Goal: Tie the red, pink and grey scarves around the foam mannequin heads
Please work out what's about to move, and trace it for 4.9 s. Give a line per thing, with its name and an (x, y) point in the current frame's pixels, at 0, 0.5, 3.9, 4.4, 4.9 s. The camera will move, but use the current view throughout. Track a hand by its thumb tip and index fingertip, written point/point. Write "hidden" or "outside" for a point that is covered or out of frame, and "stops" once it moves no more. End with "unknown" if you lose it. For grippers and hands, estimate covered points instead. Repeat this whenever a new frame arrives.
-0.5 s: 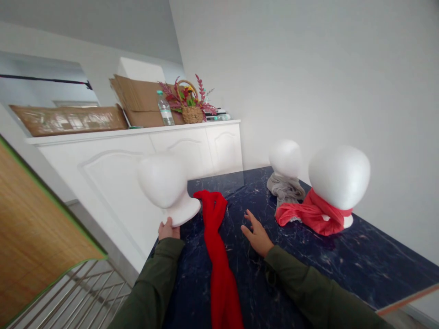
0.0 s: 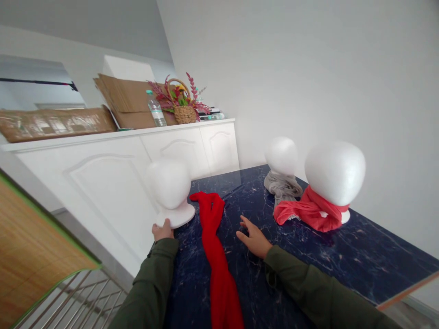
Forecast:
pink scarf: (311, 212) (311, 212) (234, 239) (249, 277) (251, 272)
right hand: (238, 234)/(241, 217) (238, 235)/(238, 221) (291, 221)/(288, 221) (282, 222)/(283, 212) (295, 217)/(292, 214)

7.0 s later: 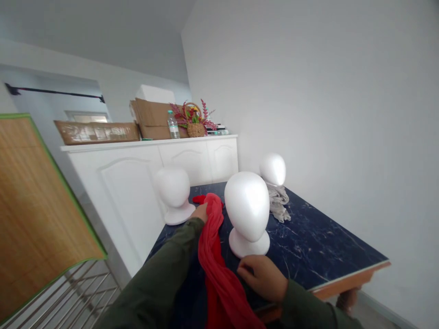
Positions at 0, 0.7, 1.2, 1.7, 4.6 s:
white foam mannequin head: (247, 211) (240, 207) (145, 216) hidden (158, 216)
white foam mannequin head: (273, 172) (273, 172) (273, 172) (273, 172) (252, 201)
grey scarf: (279, 201) (279, 201) (279, 201) (279, 201) (249, 240)
left hand: (209, 210)/(213, 205) (244, 233)/(236, 217) (169, 237)/(156, 230) unknown
right hand: (241, 268)/(240, 272) (265, 239)/(259, 225) (260, 240)/(255, 230) (256, 242)/(250, 239) (262, 216)/(256, 216)

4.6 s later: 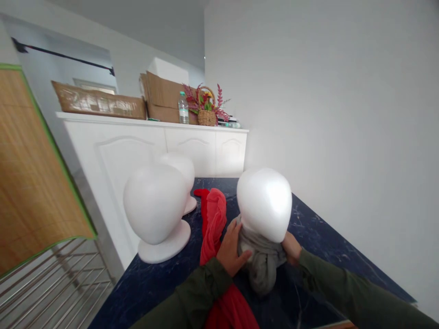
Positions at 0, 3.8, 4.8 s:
white foam mannequin head: (264, 207) (362, 255) (315, 227)
grey scarf: (261, 257) outside (247, 258)
left hand: (250, 253)/(239, 224) outside (262, 265)/(265, 241)
right hand: (274, 227)/(266, 225) outside/(356, 300) (309, 259)/(323, 247)

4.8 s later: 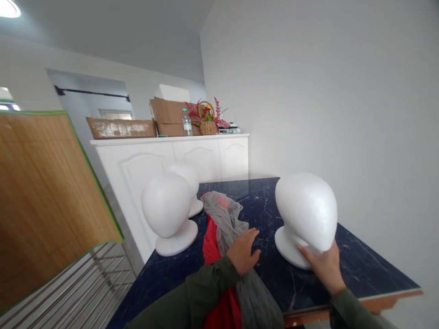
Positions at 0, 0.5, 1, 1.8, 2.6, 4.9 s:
white foam mannequin head: (305, 218) (285, 221) (119, 271) (121, 260) stops
left hand: (256, 253)/(259, 233) (264, 277)/(251, 235) (140, 328)/(149, 301) outside (252, 238)/(256, 230) (140, 314)/(71, 314)
right hand: (301, 246)/(316, 236) (272, 255)/(278, 236) (246, 261)/(243, 240) (251, 252)/(248, 248) (250, 236)/(248, 236) (254, 237)/(252, 234)

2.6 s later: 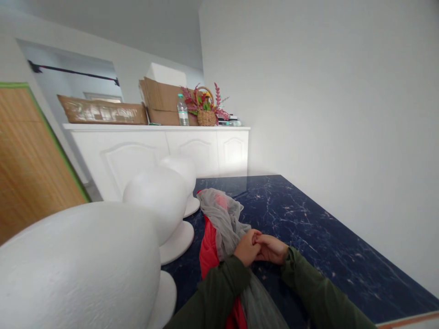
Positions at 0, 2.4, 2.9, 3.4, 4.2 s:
white foam mannequin head: (86, 272) (86, 272) (51, 305) (288, 206) (290, 214)
grey scarf: (230, 233) (230, 233) (230, 233) (230, 233) (238, 251)
left hand: (257, 244)/(261, 235) outside outside/(113, 326) (285, 249)/(265, 214) (230, 248)/(226, 244)
right hand: (255, 242)/(252, 242) (259, 244)/(257, 240) (260, 243)/(259, 239) (281, 257)/(283, 235) (291, 256)/(297, 251)

